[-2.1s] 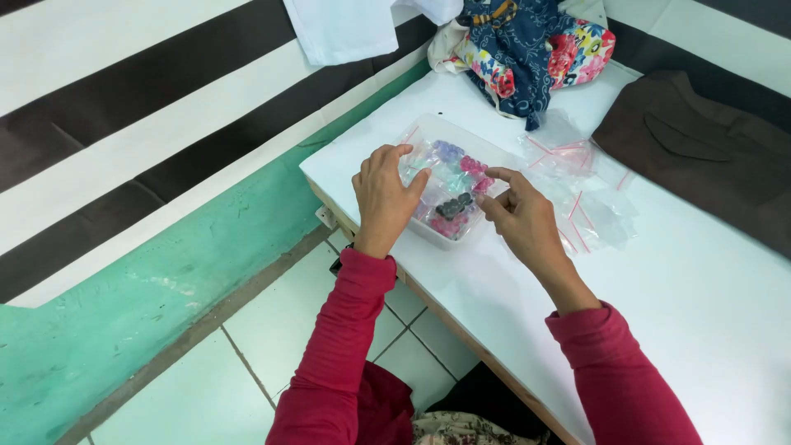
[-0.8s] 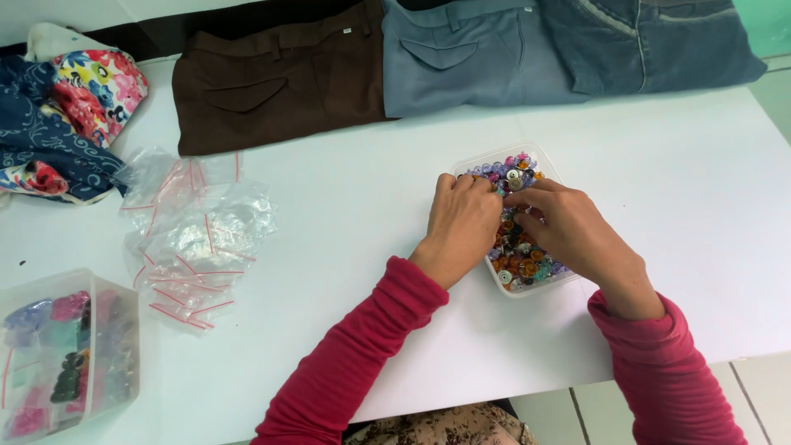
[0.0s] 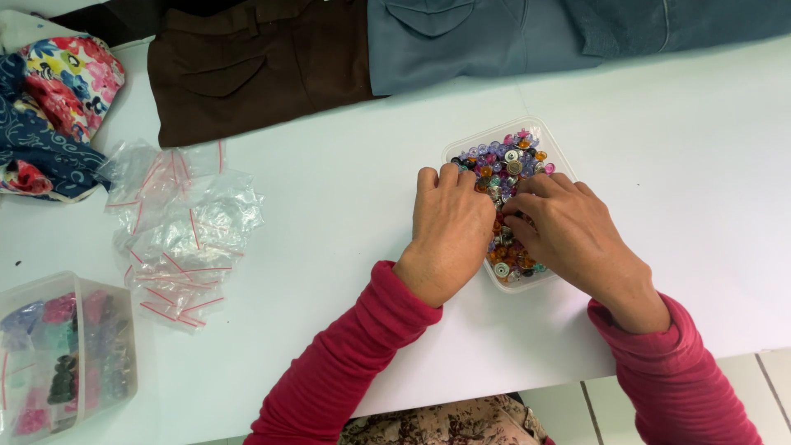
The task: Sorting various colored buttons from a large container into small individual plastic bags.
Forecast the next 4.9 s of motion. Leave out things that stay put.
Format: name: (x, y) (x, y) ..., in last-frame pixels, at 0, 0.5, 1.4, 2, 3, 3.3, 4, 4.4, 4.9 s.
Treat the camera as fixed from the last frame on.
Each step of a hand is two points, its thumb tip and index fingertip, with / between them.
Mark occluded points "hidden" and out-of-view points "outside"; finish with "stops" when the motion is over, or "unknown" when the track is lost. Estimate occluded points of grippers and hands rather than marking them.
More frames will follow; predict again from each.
orange button: hidden hidden hidden hidden (372, 249) (374, 245) (378, 234) stops
left hand: (480, 230)/(471, 225) (481, 230)/(472, 227) (357, 244)/(356, 238) (480, 222)/(490, 236) (364, 260)/(357, 250) (363, 249)/(359, 232) (499, 242)/(505, 252) (478, 222)/(485, 237) (356, 250)/(351, 245)
right hand: (513, 227)/(513, 214) (496, 212)/(495, 196) (376, 252)/(369, 240) (513, 254)/(518, 248) (390, 260)/(390, 250) (395, 244)/(391, 233) (537, 246)/(532, 246) (520, 238)/(513, 228) (385, 252)/(382, 244)

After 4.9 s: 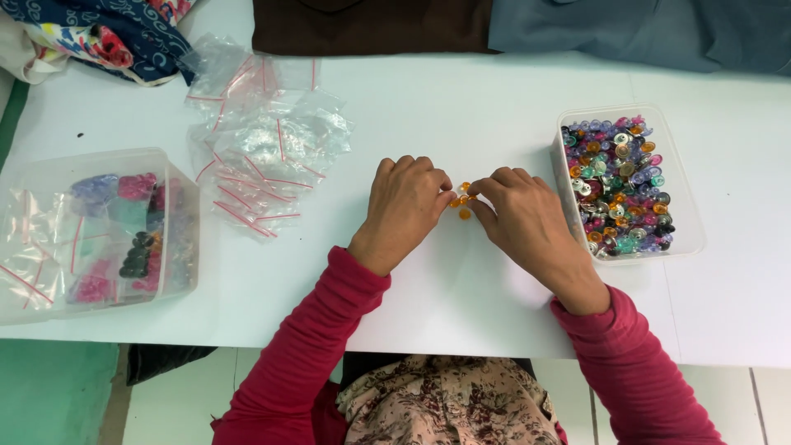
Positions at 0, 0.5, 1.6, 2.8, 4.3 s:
left hand: (450, 195)/(445, 188) (549, 197)/(545, 197) (581, 202)/(563, 211) (604, 232)/(611, 239) (347, 172)/(348, 165)
right hand: (477, 202)/(475, 194) (618, 196)/(610, 187) (604, 207)/(608, 200) (638, 239)/(639, 247) (396, 178)/(391, 168)

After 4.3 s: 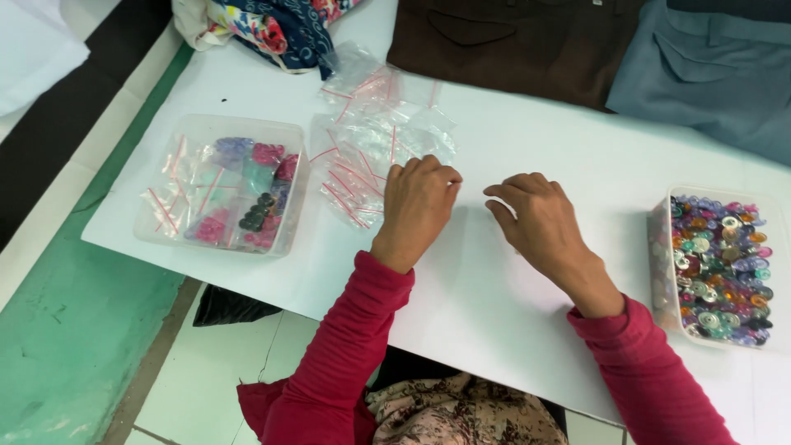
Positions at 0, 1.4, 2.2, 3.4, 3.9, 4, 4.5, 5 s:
small clear zip bag with red seal: hidden (481, 177) (554, 206) (528, 207) (534, 225) (535, 226) (528, 187) (523, 218)
left hand: (454, 187)/(455, 181) (483, 190)/(481, 172) (551, 208)/(541, 211) (535, 240)/(541, 188) (539, 255)/(546, 204) (542, 256)/(549, 206) (544, 221)/(544, 161) (531, 247)/(532, 198)
right hand: (494, 204)/(492, 194) (514, 169)/(494, 160) (547, 229)/(558, 211) (561, 244)/(566, 228) (573, 234)/(573, 220) (564, 235)/(564, 219) (558, 230)/(553, 215) (562, 226)/(561, 211)

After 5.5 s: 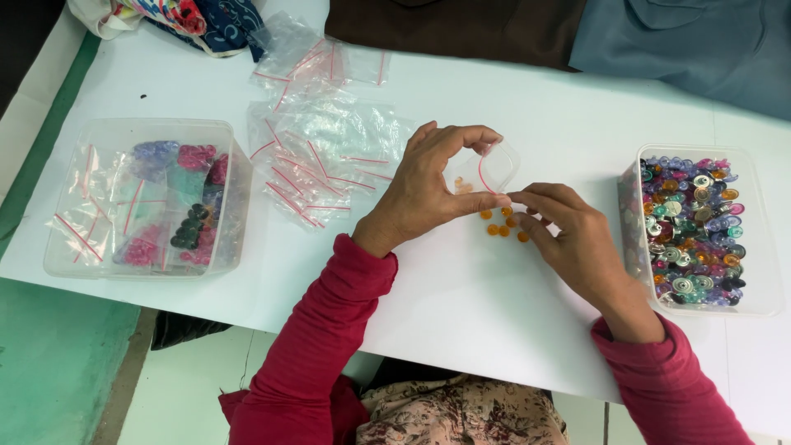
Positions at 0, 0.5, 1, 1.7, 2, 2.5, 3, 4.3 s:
small clear zip bag with red seal: (483, 169) (481, 203) (480, 172) (485, 207) (477, 190) (475, 183) (493, 209) (526, 197)
left hand: (508, 208)/(498, 137) (492, 233)/(489, 175) (505, 211)/(495, 141) (496, 241)/(494, 186) (491, 226)/(488, 167) (492, 217)/(487, 154) (512, 245)/(513, 185) (514, 220)/(517, 158)
right hand: (517, 216)/(513, 197) (526, 209)/(520, 197) (523, 209)/(520, 195) (520, 216)/(519, 197) (527, 207)/(525, 188) (498, 222)/(491, 213) (530, 210)/(527, 200) (516, 217)/(518, 204)

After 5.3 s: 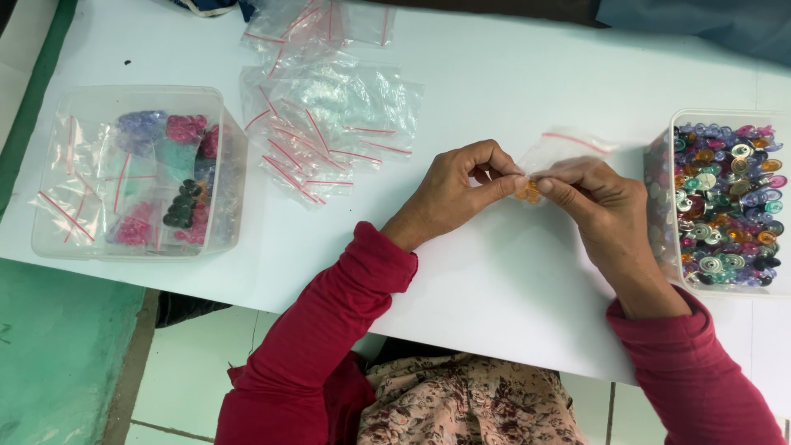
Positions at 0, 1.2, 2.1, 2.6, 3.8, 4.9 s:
small clear zip bag with red seal: (554, 166) (554, 200) (547, 170) (540, 175) (524, 185) (509, 188)
left hand: (523, 182)/(515, 185) (538, 219)/(524, 220) (528, 181)/(525, 182) (536, 185)/(528, 179) (541, 180)/(533, 177) (513, 163)/(507, 159)
right hand: (542, 187)/(544, 184) (539, 185)/(543, 184) (524, 186)/(530, 182) (521, 198)/(524, 186) (547, 185)/(546, 175) (493, 218)/(496, 212)

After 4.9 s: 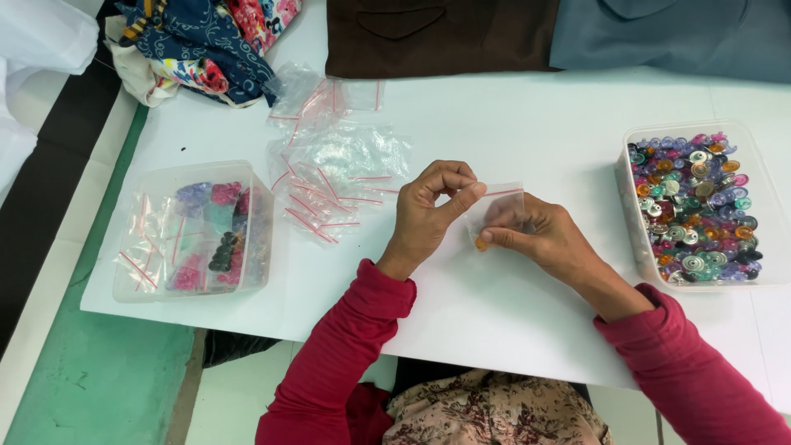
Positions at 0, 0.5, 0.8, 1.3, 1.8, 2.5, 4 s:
small clear zip bag with red seal: (497, 215) (495, 196) (468, 189) (232, 189) (220, 209) stops
left hand: (482, 192)/(479, 190) (454, 175)/(453, 176) (413, 186)/(410, 191) (143, 227)/(141, 227) (292, 182)/(280, 162) (637, 179)/(626, 197) (641, 203)/(643, 198)
right hand: (476, 240)/(479, 235) (499, 224)/(496, 196) (473, 217)/(473, 179) (228, 219)/(224, 186) (390, 198)/(382, 165) (725, 177)/(692, 167) (663, 210)/(663, 207)

